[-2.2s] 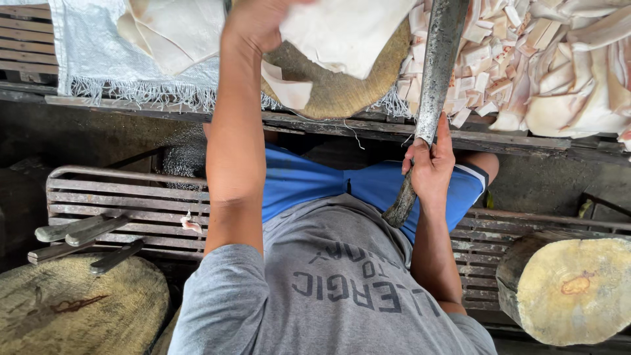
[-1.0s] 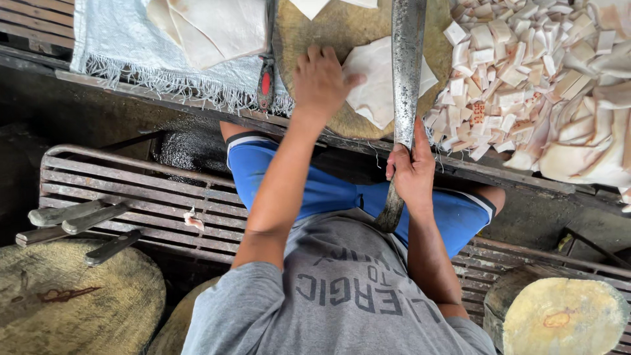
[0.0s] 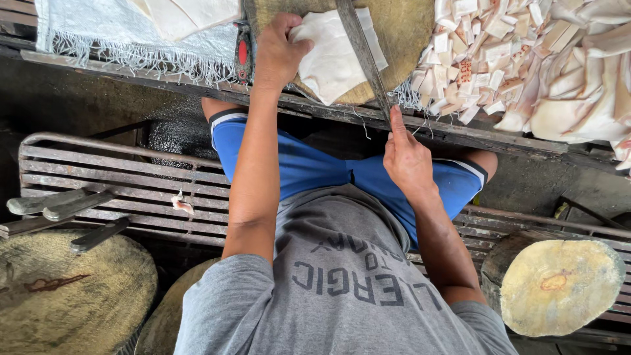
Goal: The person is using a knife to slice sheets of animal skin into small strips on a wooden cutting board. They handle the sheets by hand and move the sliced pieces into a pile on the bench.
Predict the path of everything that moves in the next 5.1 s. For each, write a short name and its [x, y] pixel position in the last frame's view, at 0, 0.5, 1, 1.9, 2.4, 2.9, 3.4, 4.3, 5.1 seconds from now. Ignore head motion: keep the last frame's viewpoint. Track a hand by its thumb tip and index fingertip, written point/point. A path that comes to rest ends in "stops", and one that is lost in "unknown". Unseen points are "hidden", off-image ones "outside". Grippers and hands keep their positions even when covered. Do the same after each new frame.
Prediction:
long steel machete: [367, 61] [370, 61] [373, 61] [383, 78] [441, 81] [426, 81] [389, 75] [378, 69] [394, 77]
white sheet of animal skin: [335, 55] [348, 53] [351, 67] [326, 77] [323, 66] [323, 66] [335, 65] [339, 78] [336, 69]
left hand: [310, 43]/[298, 22] [313, 44]/[304, 24] [352, 68]/[355, 51] [314, 54]/[309, 40] [361, 48]/[380, 23] outside [315, 51]/[303, 39] [331, 85]/[320, 84] [335, 75]/[320, 61]
right hand: [392, 140]/[397, 106] [407, 139]/[421, 107] [382, 115]/[392, 77] [406, 154]/[416, 120] [430, 148]/[452, 115] [418, 149]/[438, 118] [401, 149]/[415, 115] [398, 150]/[411, 115] [405, 151]/[419, 116]

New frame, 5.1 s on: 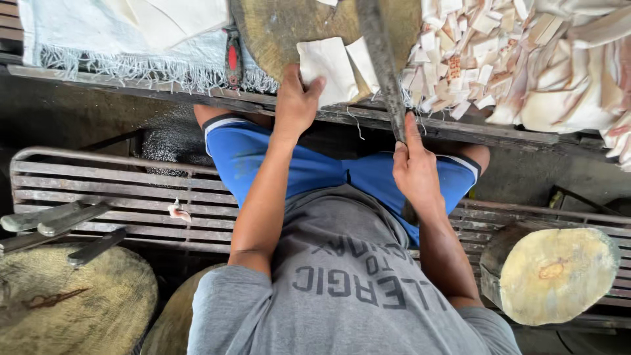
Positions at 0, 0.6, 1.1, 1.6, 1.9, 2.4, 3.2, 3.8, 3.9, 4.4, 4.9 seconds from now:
long steel machete: [385, 74] [422, 74] [383, 71] [354, 62] [332, 71] [341, 69] [394, 66] [392, 70] [395, 71] [402, 66] [404, 61]
white sheet of animal skin: [327, 69] [332, 77] [332, 77] [322, 58] [315, 66] [323, 73] [334, 72] [334, 72] [334, 72] [350, 64] [350, 66]
left hand: [327, 74]/[311, 62] [356, 44]/[361, 39] [313, 37]/[288, 11] [313, 50]/[301, 50] [294, 60]/[278, 56] [300, 62]/[282, 50] [324, 34]/[351, 16] outside [321, 10]/outside [344, 89]/[324, 57] [336, 84]/[329, 57]
right hand: [401, 147]/[413, 112] [417, 139]/[435, 104] [393, 141]/[406, 105] [379, 137]/[387, 103] [373, 144]/[373, 111] [380, 144]/[380, 109] [394, 129]/[411, 91] [389, 131]/[404, 99] [390, 130]/[405, 98] [401, 139]/[420, 103] [415, 143]/[436, 113]

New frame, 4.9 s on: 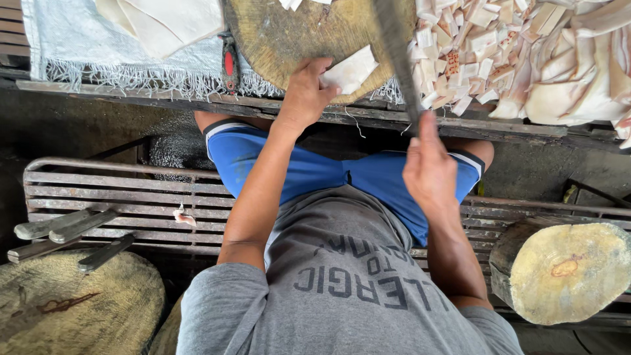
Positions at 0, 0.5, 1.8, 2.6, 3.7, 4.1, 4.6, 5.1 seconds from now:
long steel machete: [401, 64] [389, 69] [401, 72] [354, 97] [447, 67] [429, 69] [526, 71] [525, 81]
white sheet of animal skin: [349, 71] [345, 74] [341, 80] [337, 87] hidden hidden hidden hidden
white strip of animal skin: hidden hidden hidden hidden outside [367, 73] [367, 76] [361, 76]
left hand: [335, 89]/[328, 63] [329, 94]/[330, 65] [337, 97]/[331, 85] [283, 42]/[279, 31] outside [352, 89]/[355, 61] [341, 111]/[344, 78] [343, 107]/[342, 84]
right hand: [416, 145]/[435, 115] [415, 146]/[422, 112] [418, 157]/[434, 128] [401, 174]/[405, 143] [437, 137]/[458, 105] [428, 142]/[446, 112] [457, 153]/[492, 138] [459, 153]/[498, 136]

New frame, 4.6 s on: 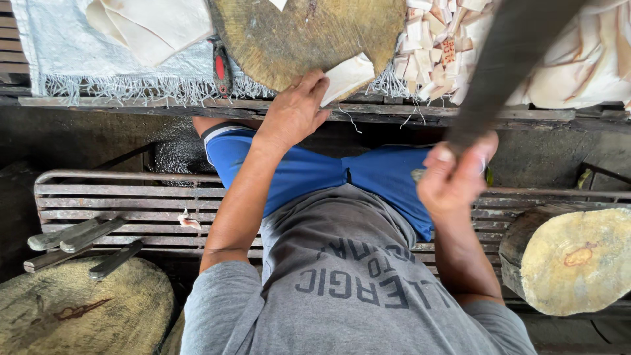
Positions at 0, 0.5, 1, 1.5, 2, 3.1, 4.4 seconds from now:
long steel machete: [503, 64] [501, 75] [468, 72] [444, 69] [374, 73] [433, 64] [373, 61]
white strip of animal skin: [346, 78] [340, 78] [335, 75] [334, 77] [328, 83] hidden hidden
white strip of animal skin: hidden hidden hidden hidden hidden outside [333, 80]
left hand: [323, 115]/[323, 82] [325, 110]/[322, 87] [326, 99]/[322, 84] [329, 102]/[318, 86] [312, 85]/[308, 73] outside [322, 82]/[317, 73]
right hand: [439, 153]/[471, 136] [440, 153]/[476, 135] [429, 153]/[455, 127] [425, 157]/[448, 132] [401, 163]/[410, 130] [427, 137]/[446, 110] [408, 150]/[415, 118]

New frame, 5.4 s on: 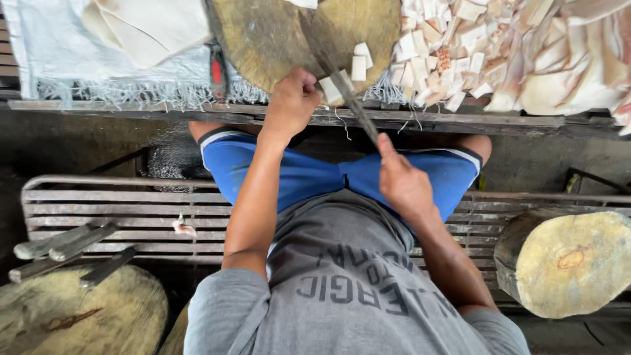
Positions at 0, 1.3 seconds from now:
long steel machete: [342, 87] [444, 34]
right hand: [386, 162]/[386, 131] [441, 109]/[460, 79]

